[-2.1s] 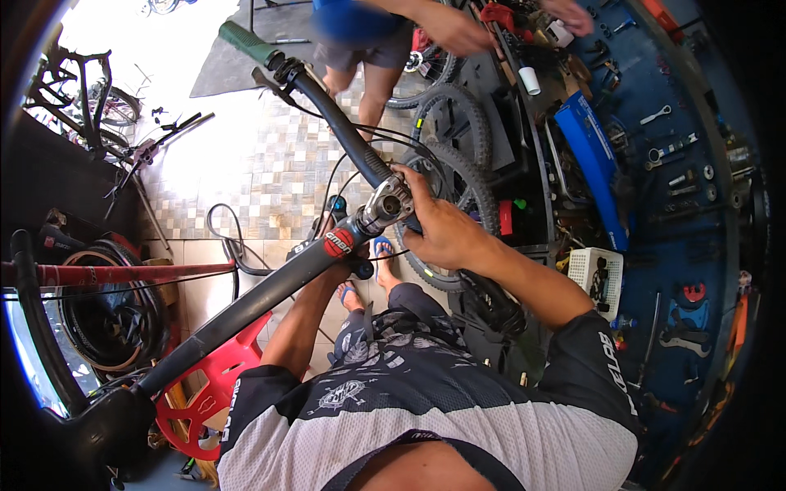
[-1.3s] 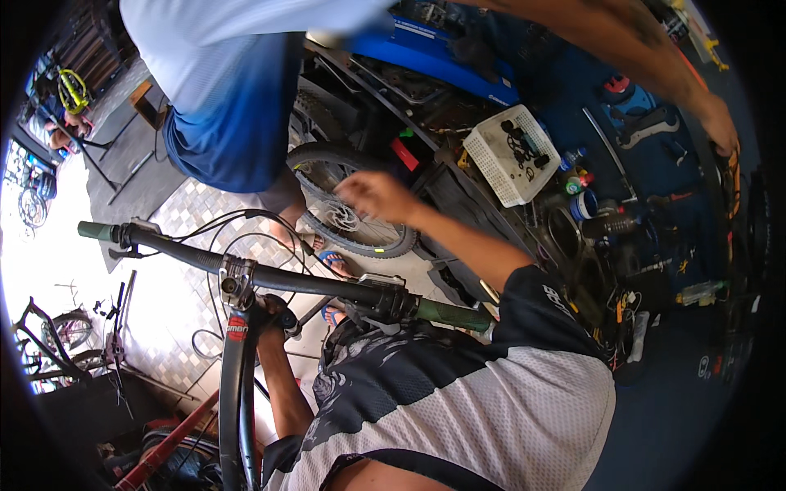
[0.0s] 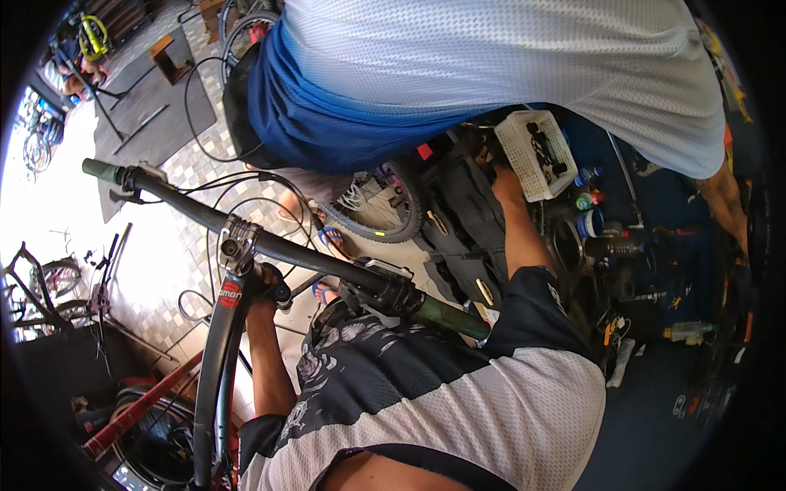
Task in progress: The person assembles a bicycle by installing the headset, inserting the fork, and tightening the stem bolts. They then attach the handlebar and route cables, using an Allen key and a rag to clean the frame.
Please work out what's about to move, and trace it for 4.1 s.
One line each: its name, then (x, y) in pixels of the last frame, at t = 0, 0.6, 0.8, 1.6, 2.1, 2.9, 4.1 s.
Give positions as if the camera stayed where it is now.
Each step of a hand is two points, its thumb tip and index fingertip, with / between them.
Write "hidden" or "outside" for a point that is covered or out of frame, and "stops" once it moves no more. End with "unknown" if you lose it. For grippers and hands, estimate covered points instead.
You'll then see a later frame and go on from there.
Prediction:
black handlebar with green grips: (246, 233) (263, 216) (260, 213) (262, 213) (264, 207) (264, 206) (257, 198)
headset top cap with bolt: hidden hidden hidden hidden hidden (257, 216) (217, 220)
left hand: (244, 266)/(251, 271) (255, 259)/(259, 264) (244, 261)/(257, 261) (250, 258)/(256, 259) (247, 258)/(255, 256) (245, 257)/(255, 255) (243, 255)/(264, 253)
right hand: (497, 177)/(497, 163) (492, 177)/(499, 173) (493, 176)/(501, 174) (487, 168)/(490, 168) (491, 175)/(495, 171) (272, 207)/(246, 206) (221, 217)/(205, 218)

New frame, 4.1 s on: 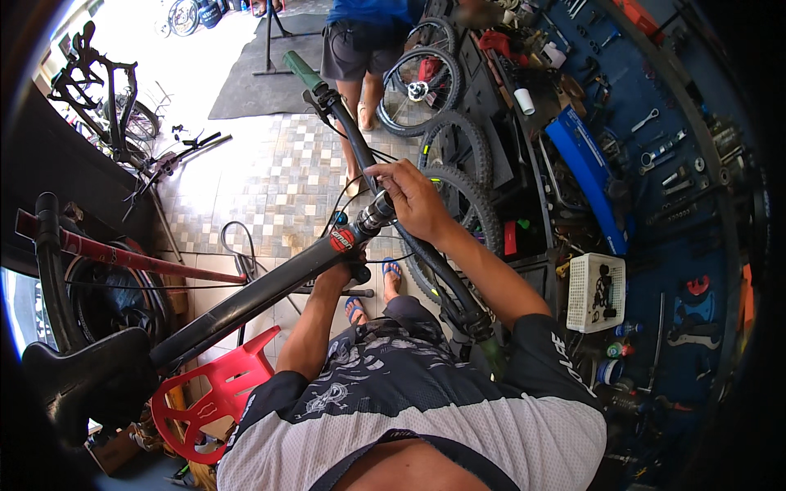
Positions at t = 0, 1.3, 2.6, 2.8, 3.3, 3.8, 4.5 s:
headset top cap with bolt: (381, 182) (402, 187) (386, 202) stops
right hand: (386, 181)/(372, 173) (404, 196)/(408, 184) (396, 208)/(387, 199) (399, 203)/(392, 193) (393, 201)/(402, 194) (386, 195)/(402, 196) (384, 201)/(403, 198)

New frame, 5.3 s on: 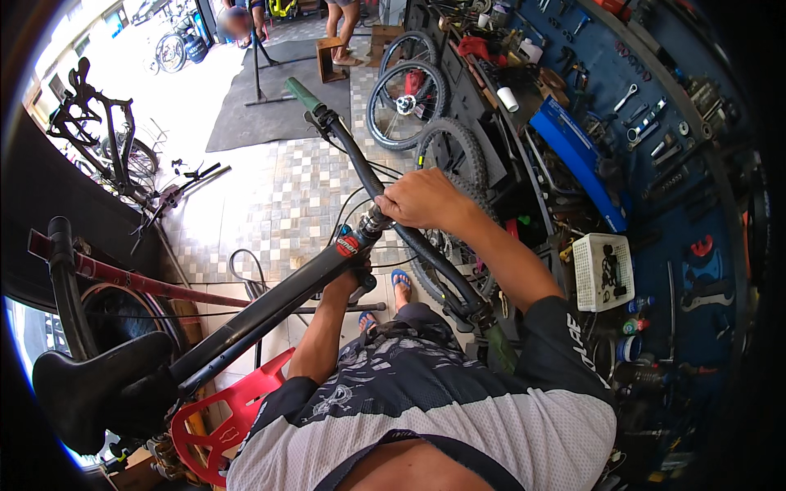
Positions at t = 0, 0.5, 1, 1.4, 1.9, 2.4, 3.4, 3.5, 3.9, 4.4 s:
black handlebar with green grips: (383, 206) (383, 206) (384, 206) (384, 205) (384, 207) (382, 208) (347, 206) (348, 209) (318, 205) (308, 201)
suspension fork with blue caps: (361, 276) (361, 276) (362, 276) (361, 276) (362, 276) (362, 275) (353, 280) (355, 280) (339, 283) (320, 277)
left hand: (349, 242)/(358, 243) (349, 241)/(357, 245) (347, 242)/(358, 244) (346, 243)/(356, 245) (351, 244)/(357, 246) (345, 243)/(357, 246) (333, 257)/(341, 254) (329, 256)/(336, 254) (311, 244)/(320, 245) (314, 240)/(322, 239)
right hand: (387, 206)/(403, 204) (383, 206)/(399, 200) (386, 207)/(401, 204) (391, 205)/(401, 201) (389, 206)/(401, 202) (394, 209)/(401, 205) (441, 226)/(452, 232) (487, 242)/(492, 248) (574, 273)/(575, 277) (540, 264)/(539, 267)

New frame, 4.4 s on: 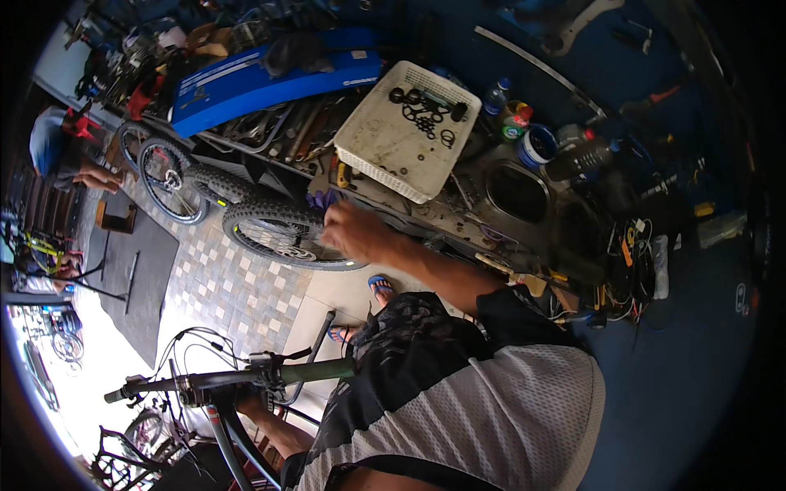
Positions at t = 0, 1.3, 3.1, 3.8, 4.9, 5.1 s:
suspension fork with blue caps: (252, 399) (261, 381) (241, 417) stops
left hand: (225, 382)/(228, 373) (232, 387)/(234, 377) (221, 412)/(229, 405) (179, 380)/(173, 372) stops
right hand: (321, 238)/(328, 232) (498, 224)/(499, 216) (157, 378)/(151, 373) (148, 390)/(143, 386) (117, 384)/(112, 368) (122, 394)/(110, 380)

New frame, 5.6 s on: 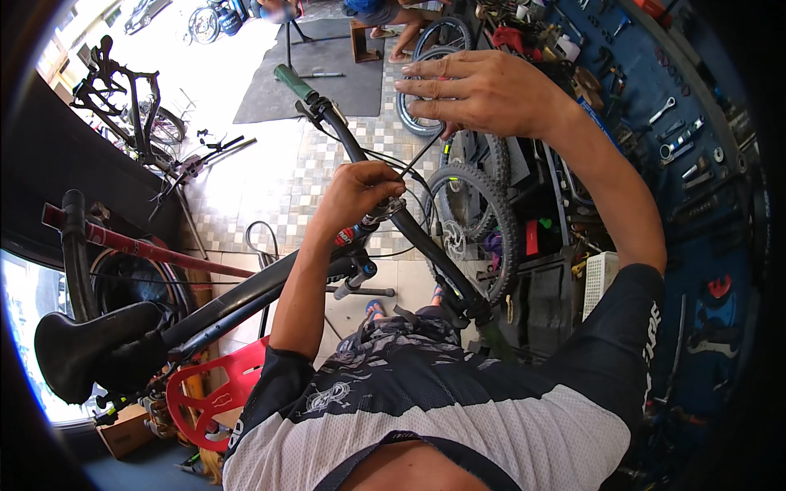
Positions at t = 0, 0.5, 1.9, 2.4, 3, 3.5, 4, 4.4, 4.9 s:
long Allen key: (420, 152) (412, 150) (410, 146) (407, 153) (412, 156) (410, 152) (408, 158) (405, 162) (403, 148)
left hand: (399, 187)/(398, 185) (395, 184)/(396, 184) (393, 183)/(394, 190) (394, 181)/(398, 187) (396, 183)/(397, 191) (395, 179)/(397, 188) (395, 183)/(397, 189) (395, 184)/(400, 188) (395, 294)/(394, 290)
right hand: (450, 124)/(419, 104) (428, 133)/(458, 127) (465, 147)/(444, 135) (412, 148)/(422, 122) (380, 134)/(422, 124) (382, 112)/(399, 110) (376, 109)/(401, 113) (381, 94)/(402, 104) (415, 68)/(408, 78)

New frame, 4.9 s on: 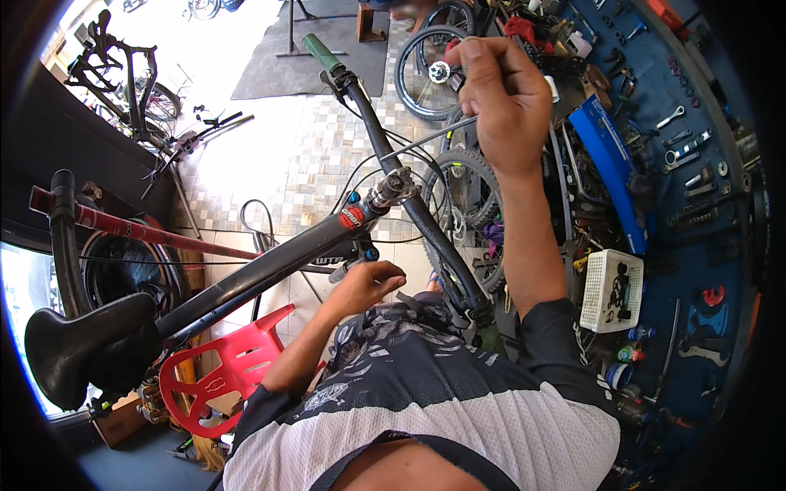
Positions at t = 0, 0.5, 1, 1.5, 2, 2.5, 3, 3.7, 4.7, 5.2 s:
black handlebar with green grips: (402, 183) (402, 181) (375, 172) (428, 203) (371, 170) (419, 187) (406, 184) (408, 186) stops
suspension fork with blue caps: (356, 249) (366, 244) (380, 253) (409, 256) (394, 255) (396, 269) (376, 262) (374, 260) (368, 250) (370, 248)
long Allen key: (440, 131) (579, 150) (611, 221) (609, 230) (661, 246) (583, 205) hidden hidden hidden hidden
left hand: (404, 281)/(402, 277) (494, 292)/(489, 269) (499, 201)/(484, 196) (448, 302)/(428, 306) (477, 179)/(463, 185) (455, 285)/(442, 262) (441, 285)/(396, 245) (434, 286)/(414, 276) (402, 306)/(382, 283) (408, 305)/(387, 284)
right hand: (463, 49)/(450, 58) (584, 167)/(578, 168) (616, 218)/(611, 220) (599, 218)/(597, 218) (661, 244)/(655, 244) (587, 215)/(585, 210) (438, 216)/(425, 231) (419, 264)/(414, 281) (404, 164)/(398, 169) (400, 142)/(383, 144)

